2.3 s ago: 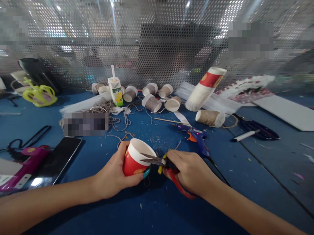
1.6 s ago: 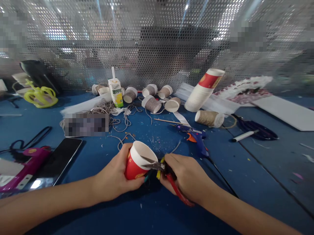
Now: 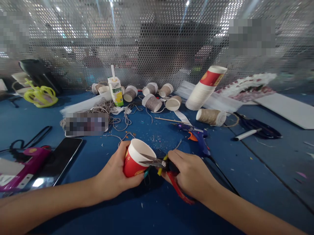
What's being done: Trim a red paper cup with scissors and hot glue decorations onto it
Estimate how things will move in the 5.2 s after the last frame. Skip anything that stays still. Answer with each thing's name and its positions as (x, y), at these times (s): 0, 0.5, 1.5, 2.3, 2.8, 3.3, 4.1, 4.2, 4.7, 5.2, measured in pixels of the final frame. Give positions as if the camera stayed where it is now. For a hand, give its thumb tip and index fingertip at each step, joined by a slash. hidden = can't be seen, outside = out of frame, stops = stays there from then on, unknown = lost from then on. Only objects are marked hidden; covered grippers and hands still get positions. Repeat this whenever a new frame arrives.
red paper cup: (138, 159) (139, 163) (140, 164) (139, 163) (139, 161) (140, 161) (139, 155) (136, 151) (137, 154) (138, 157)
red-handled scissors: (167, 166) (166, 171) (165, 176) (164, 175) (164, 174) (165, 176) (169, 162) (172, 155) (165, 162) (165, 165)
left hand: (142, 171)/(137, 147) (140, 174)/(138, 150) (138, 175)/(138, 151) (138, 172)/(135, 147) (136, 170)/(135, 147) (138, 170)/(136, 149) (138, 165)/(134, 143) (138, 160)/(130, 139) (141, 165)/(133, 138) (141, 168)/(134, 142)
right hand: (167, 165)/(170, 167) (163, 170)/(167, 170) (166, 172)/(167, 175) (167, 174)/(167, 177) (165, 173)/(167, 178) (174, 172)/(172, 184) (164, 160)/(173, 167) (165, 155)/(176, 160) (163, 163)/(169, 161) (167, 163)/(168, 166)

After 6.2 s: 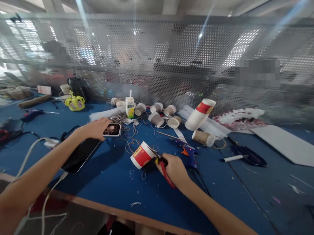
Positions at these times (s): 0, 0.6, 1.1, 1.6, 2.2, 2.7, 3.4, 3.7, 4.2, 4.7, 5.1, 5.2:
red paper cup: (142, 155) (140, 157) (140, 158) (140, 161) (139, 161) (139, 162) (139, 161) (139, 161) (139, 161) stops
red-handled scissors: (160, 163) (157, 164) (157, 165) (157, 167) (156, 167) (156, 167) (156, 167) (156, 167) (155, 166) (155, 166) (156, 164) (156, 164)
white-cased smartphone: (110, 129) (107, 122) (139, 113) (160, 95) (167, 99) (154, 106) (153, 106) (154, 107) (155, 107) (156, 106) (153, 106) (153, 106)
grey yarn-wrapped cup: (156, 108) (156, 108) (156, 108) (156, 108) (171, 112) stops
brown twine-wrapped cup: (170, 110) (170, 110) (170, 110) (170, 110) (181, 114) stops
left hand: (103, 138)/(112, 122) (106, 130)/(110, 115) (142, 121)/(138, 101) (161, 102)/(158, 90) (168, 104)/(166, 94) (161, 108)/(161, 103) (159, 108)/(160, 104) (160, 106)/(160, 102) (155, 109)/(156, 96) (159, 107)/(158, 96) (151, 126)/(149, 119) (149, 145)/(147, 129)
right hand: (159, 161)/(162, 165) (157, 163)/(159, 165) (157, 164)/(159, 164) (160, 168)/(159, 166) (159, 168)/(158, 167) (158, 169)/(158, 166) (157, 168)/(158, 167) (157, 168)/(158, 166) (156, 167)/(158, 166) (157, 168)/(158, 166) (156, 165)/(158, 164) (156, 164)/(158, 164)

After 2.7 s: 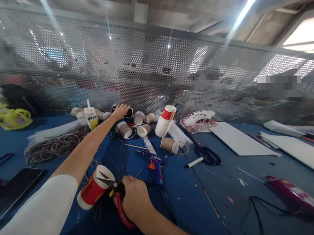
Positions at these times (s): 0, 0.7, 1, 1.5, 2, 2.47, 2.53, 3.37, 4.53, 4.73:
red paper cup: (96, 187) (95, 187) (96, 187) (95, 186) (95, 185) (96, 181) (96, 183) (103, 174) stops
red-handled scissors: (117, 189) (117, 188) (117, 188) (117, 187) (116, 188) (117, 184) (118, 184) (123, 177) (123, 177) (124, 173)
left hand: (129, 113)/(130, 109) (128, 114)/(129, 109) (129, 112)/(129, 107) (124, 115)/(124, 102) (127, 113)/(125, 101) (105, 141)/(106, 131) (100, 167)/(102, 145) unknown
right hand: (119, 191)/(121, 186) (117, 191)/(121, 186) (117, 190)/(121, 186) (116, 190)/(121, 185) (118, 190)/(121, 186) (116, 187)/(121, 183) (117, 185)/(121, 183) (122, 178)/(126, 179) (122, 178)/(125, 178) (123, 176)/(126, 176)

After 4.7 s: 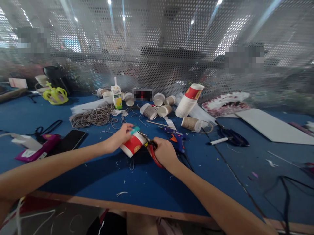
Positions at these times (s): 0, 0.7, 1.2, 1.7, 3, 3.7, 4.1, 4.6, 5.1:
red paper cup: (133, 144) (133, 136) (133, 142) (134, 143) (135, 143) (135, 142) (135, 141) (135, 143) (136, 144)
red-handled scissors: (151, 144) (151, 142) (153, 149) (153, 150) (154, 150) (155, 148) (155, 148) (155, 149) (155, 151)
left hand: (135, 130)/(134, 126) (132, 145)/(132, 126) (136, 152)/(132, 131) (136, 157)/(131, 129) (136, 155)/(133, 128) (138, 154)/(138, 140) (137, 152)/(134, 137) (137, 154)/(134, 138) (137, 156)/(134, 140)
right hand: (150, 146)/(152, 147) (147, 144)/(153, 140) (156, 148)/(155, 150) (153, 150)/(155, 150) (158, 150)/(156, 152) (153, 149)/(156, 150) (154, 149)/(157, 151) (158, 149)/(157, 152) (159, 149)/(157, 151)

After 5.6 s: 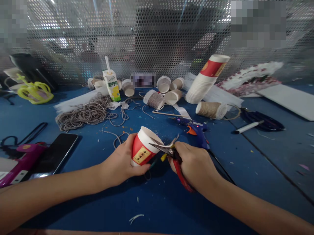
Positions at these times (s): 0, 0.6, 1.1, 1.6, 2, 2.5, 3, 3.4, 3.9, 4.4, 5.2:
red paper cup: (146, 148) (150, 153) (144, 142) (144, 145) (145, 146) (146, 149) (144, 151) (144, 154) (145, 154) (145, 154) (145, 157)
red-handled scissors: (173, 153) (172, 157) (174, 143) (172, 149) (173, 151) (173, 153) (172, 152) (172, 155) (171, 156) (171, 157) (172, 160)
left hand: (150, 164)/(142, 140) (150, 169)/(145, 138) (148, 153)/(140, 135) (149, 159)/(141, 136) (148, 161)/(139, 136) (149, 165)/(138, 137) (153, 170)/(152, 145) (155, 172)/(150, 146) (156, 174)/(147, 144) (156, 179)/(144, 140) (155, 187)/(144, 141)
right hand: (178, 151)/(175, 155) (180, 154)/(175, 158) (172, 146)/(176, 145) (169, 148)/(173, 147) (176, 145)/(176, 146) (181, 147)/(178, 151) (178, 148)/(175, 150) (182, 148)/(175, 150) (177, 149)/(175, 151) (168, 151)/(174, 151) (182, 151)/(176, 155)

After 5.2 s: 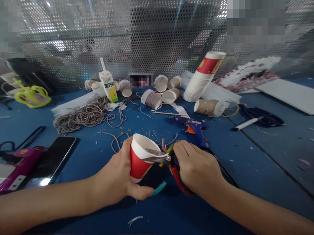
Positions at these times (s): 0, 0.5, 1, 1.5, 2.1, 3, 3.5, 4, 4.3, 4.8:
red paper cup: (143, 157) (143, 153) (140, 154) (142, 157) (142, 157) (137, 144) (141, 148) (142, 151) (142, 154) (143, 156)
red-handled scissors: (170, 159) (172, 152) (169, 152) (169, 154) (168, 158) (172, 143) (169, 147) (169, 148) (170, 151) (170, 155)
left hand: (153, 188)/(141, 142) (151, 169)/(149, 143) (150, 166)/(147, 140) (151, 169)/(146, 144) (150, 172)/(146, 148) (146, 154)/(138, 134) (150, 163)/(144, 139) (152, 164)/(144, 141) (152, 167)/(144, 143) (152, 173)/(145, 146)
right hand: (179, 150)/(174, 154) (182, 146)/(175, 152) (164, 154)/(172, 147) (177, 149)/(173, 152) (179, 150)/(174, 156) (169, 145)/(174, 146) (167, 148)/(170, 145) (171, 146)/(172, 144) (178, 146)/(175, 147) (176, 148)/(173, 151)

